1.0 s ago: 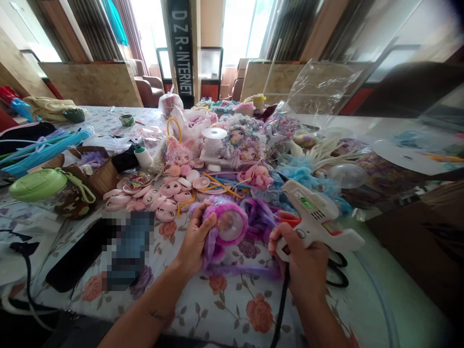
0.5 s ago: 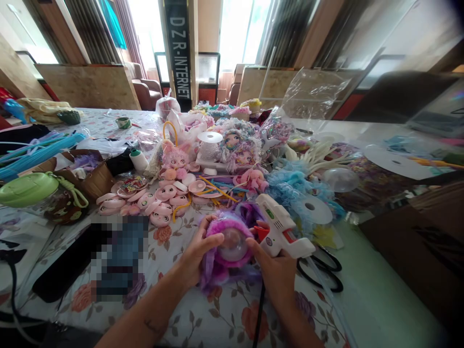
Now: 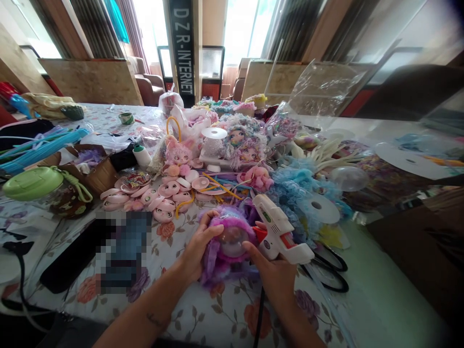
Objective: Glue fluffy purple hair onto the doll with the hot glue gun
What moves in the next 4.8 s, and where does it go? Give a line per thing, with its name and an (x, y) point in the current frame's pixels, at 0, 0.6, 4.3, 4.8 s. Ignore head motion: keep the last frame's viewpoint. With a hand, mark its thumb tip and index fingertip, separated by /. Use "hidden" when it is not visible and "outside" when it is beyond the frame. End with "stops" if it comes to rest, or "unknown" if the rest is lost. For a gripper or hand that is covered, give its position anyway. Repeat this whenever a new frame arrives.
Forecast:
doll head with fluffy purple hair: (231, 239) (229, 237) (218, 219) (218, 219)
white hot glue gun: (279, 233) (278, 231) hidden (269, 278)
left hand: (224, 225)/(219, 213) (222, 220)/(216, 213) (213, 215)/(209, 208) (213, 215)/(209, 208)

